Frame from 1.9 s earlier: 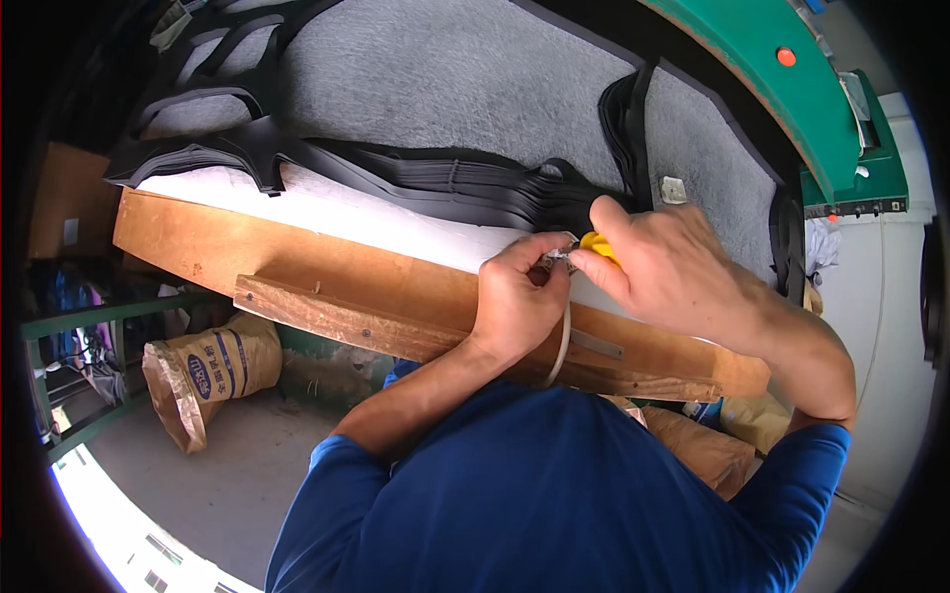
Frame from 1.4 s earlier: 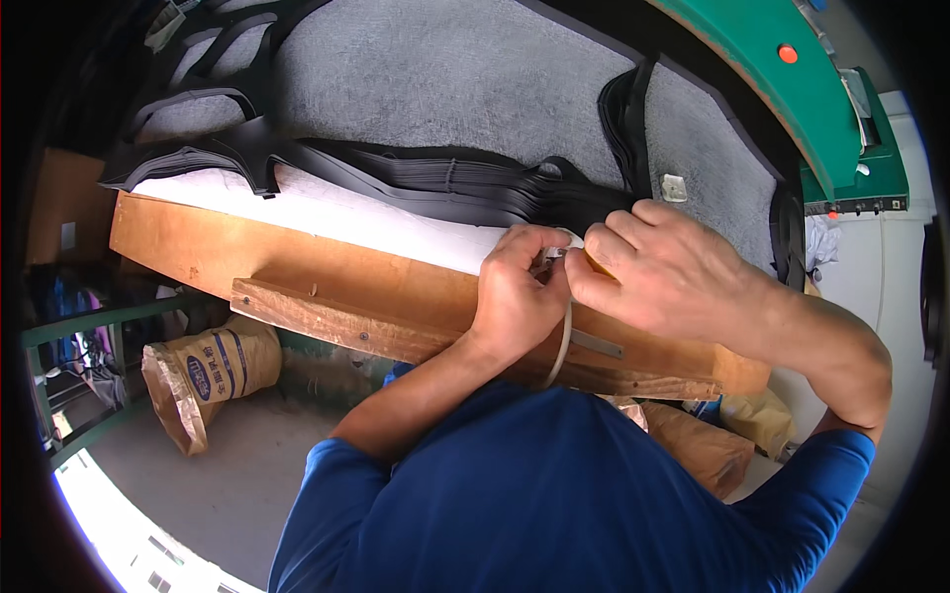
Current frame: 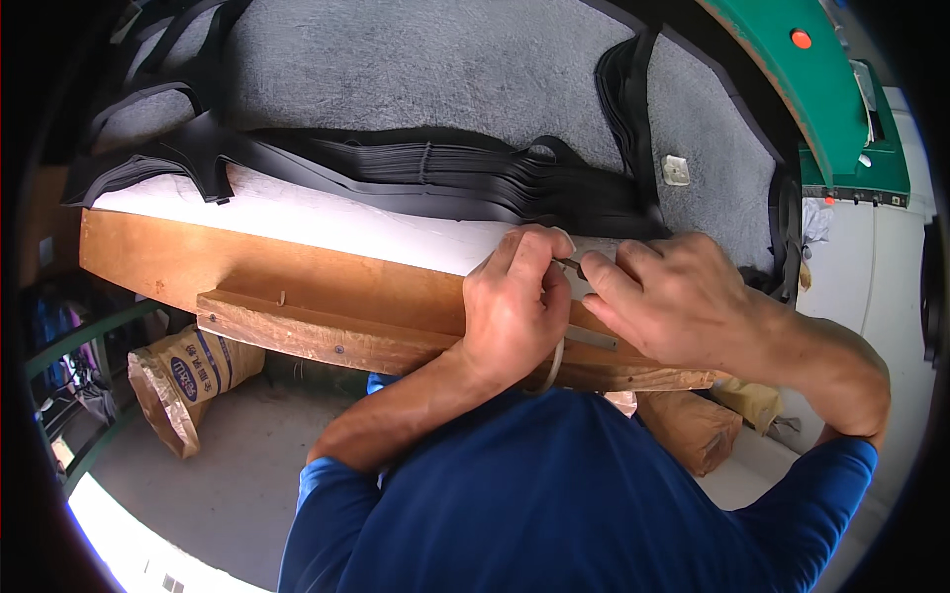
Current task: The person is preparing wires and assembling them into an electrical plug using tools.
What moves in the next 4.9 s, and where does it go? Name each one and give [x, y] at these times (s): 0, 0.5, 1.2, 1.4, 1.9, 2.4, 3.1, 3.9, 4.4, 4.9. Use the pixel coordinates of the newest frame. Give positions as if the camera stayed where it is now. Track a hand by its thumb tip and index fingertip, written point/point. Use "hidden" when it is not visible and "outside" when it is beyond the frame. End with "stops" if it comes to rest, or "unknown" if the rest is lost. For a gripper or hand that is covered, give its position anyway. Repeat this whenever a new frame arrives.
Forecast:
white electrical plug body: [564, 246] [567, 252] [522, 249] [515, 248] [524, 242] [546, 242] stops
yellow-handled screwdriver: [577, 268] [616, 277] [567, 280] [570, 271] [571, 275] [667, 227] [637, 201] [600, 196] [595, 186] [598, 210]
white power cord: [558, 356] [564, 349] [547, 345] [548, 343] [548, 341] [559, 336] stops
left hand: [547, 269]/[562, 247] [548, 267]/[552, 243] [513, 265]/[498, 218] [514, 263]/[498, 220] [532, 270]/[503, 218] [555, 271]/[529, 213] stops
right hand: [610, 294]/[614, 269] [596, 288]/[615, 272] [538, 304]/[537, 286] [544, 285]/[546, 266] [555, 290]/[562, 262] [641, 237]/[644, 222] [603, 212]/[614, 209] [579, 205]/[569, 164] [582, 196]/[548, 146] [568, 215]/[542, 161]

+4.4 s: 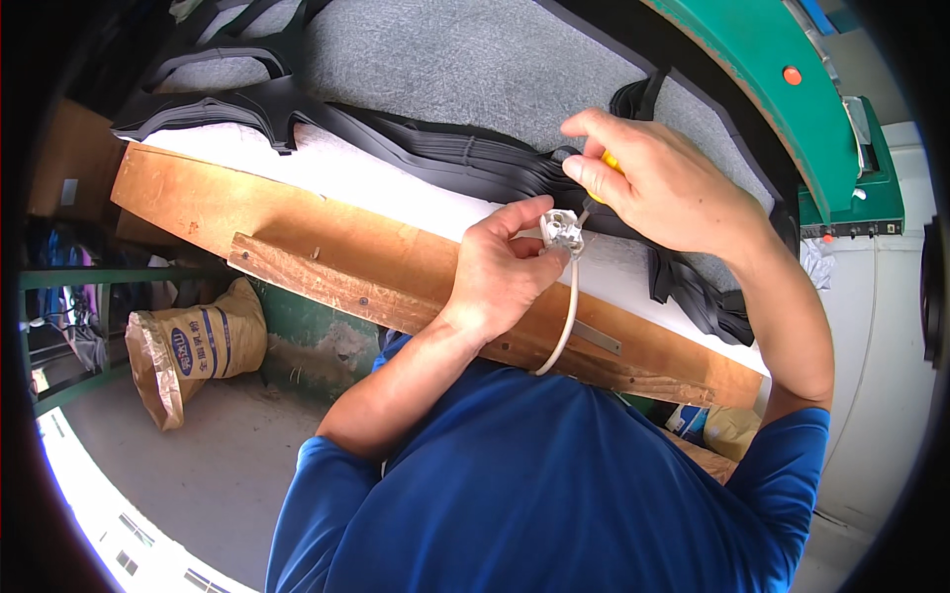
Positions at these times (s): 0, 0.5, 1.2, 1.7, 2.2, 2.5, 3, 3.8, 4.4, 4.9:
white electrical plug body: [561, 230] [561, 229] [560, 229] [558, 229] [554, 227] [547, 227] [531, 220] stops
yellow-handled screwdriver: [604, 172] [606, 181] [601, 185] [605, 175] [637, 174] [606, 296] [566, 305] [573, 298] [578, 300] [583, 293]
white power cord: [572, 317] [572, 316] [571, 316] [571, 316] [566, 315] [564, 313] [549, 303] [552, 317] stops
left hand: [564, 253]/[548, 206] [564, 254]/[551, 207] [562, 257]/[550, 210] [561, 255]/[548, 209] [557, 253]/[544, 206] [550, 252]/[532, 204] [521, 239]/[511, 202] [531, 249]/[513, 206] stops
right hand: [594, 180]/[569, 139] [583, 185]/[565, 141] [583, 192]/[565, 151] [604, 194]/[587, 173] [625, 175]/[617, 154] [581, 253]/[577, 253] [552, 254]/[545, 255] [549, 260]/[549, 270] [544, 260]/[546, 271] [542, 257]/[544, 268]

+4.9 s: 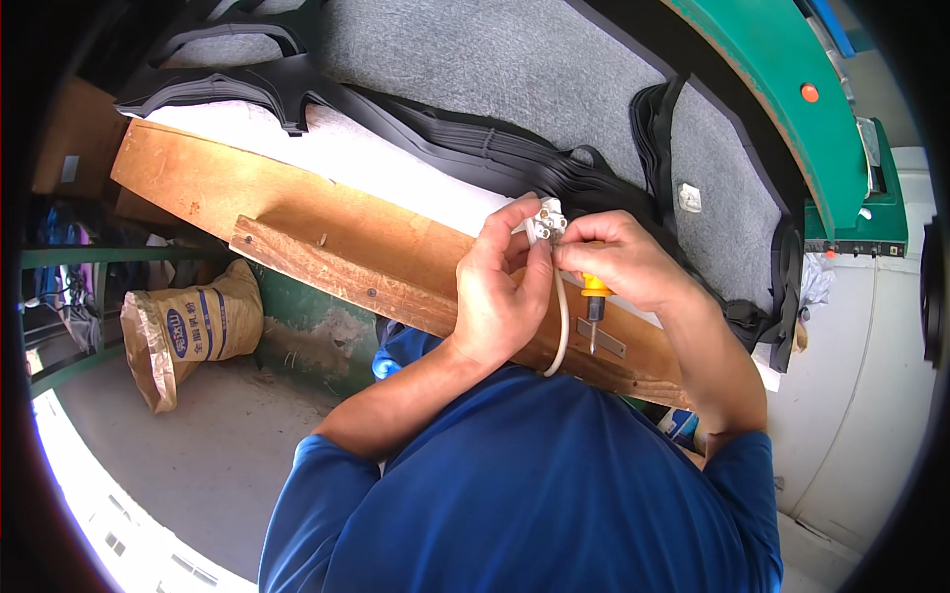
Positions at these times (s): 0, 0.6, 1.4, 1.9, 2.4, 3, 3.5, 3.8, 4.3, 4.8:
yellow-handled screwdriver: [595, 295] [598, 289] [602, 286] [600, 288] [589, 295] [599, 292] [627, 193] stops
right hand: [557, 257]/[557, 267] [557, 255]/[562, 266] [558, 250]/[567, 264] [560, 250]/[560, 259] [562, 240]/[558, 249] [581, 230]/[581, 242] [600, 163]/[611, 161] [600, 161]/[610, 163] [600, 158]/[610, 161] [588, 174]/[600, 160]

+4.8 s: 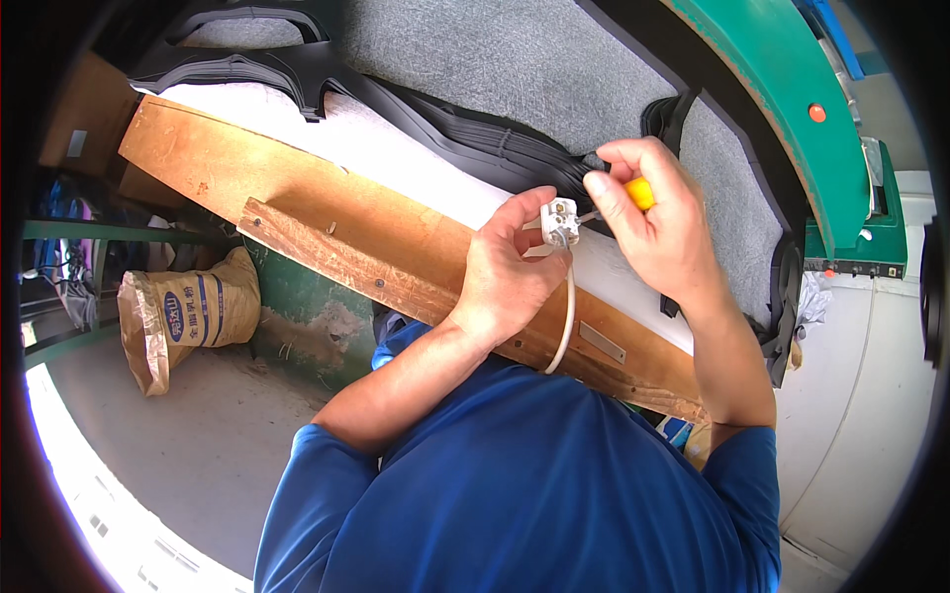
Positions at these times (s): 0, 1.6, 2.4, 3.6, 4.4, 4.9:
yellow-handled screwdriver: [632, 197] [614, 202] [621, 215] [619, 212] stops
left hand: [569, 255]/[551, 196] [566, 238]/[552, 193] [564, 237]/[548, 189] [554, 235]/[541, 189] stops
right hand: [601, 177]/[613, 164] [611, 216]/[614, 190] [610, 219]/[625, 199] [602, 216]/[617, 199] [614, 222]/[630, 187] [615, 219]/[631, 188]

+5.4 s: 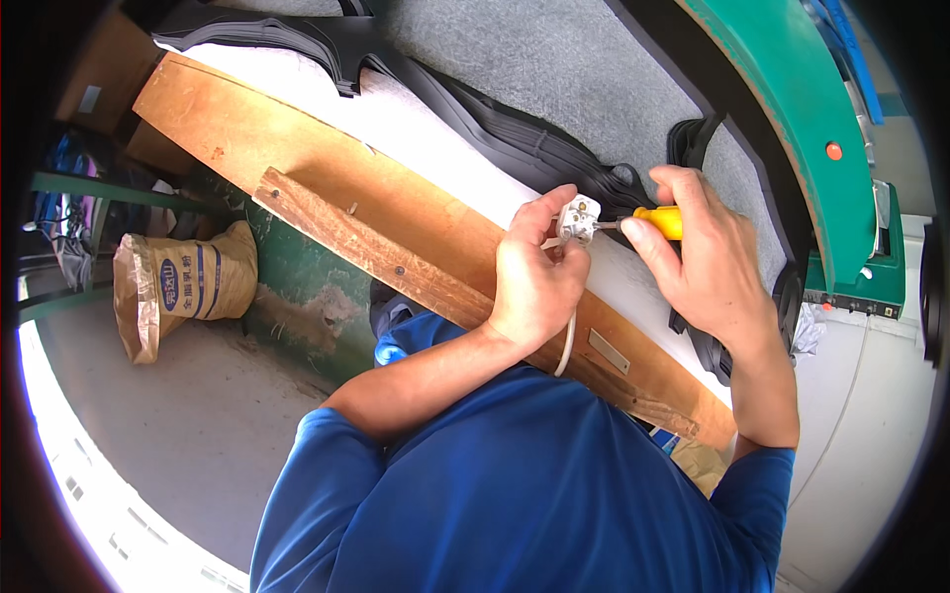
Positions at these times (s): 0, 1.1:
right hand: [638, 217]/[658, 202] [640, 236]/[652, 218]

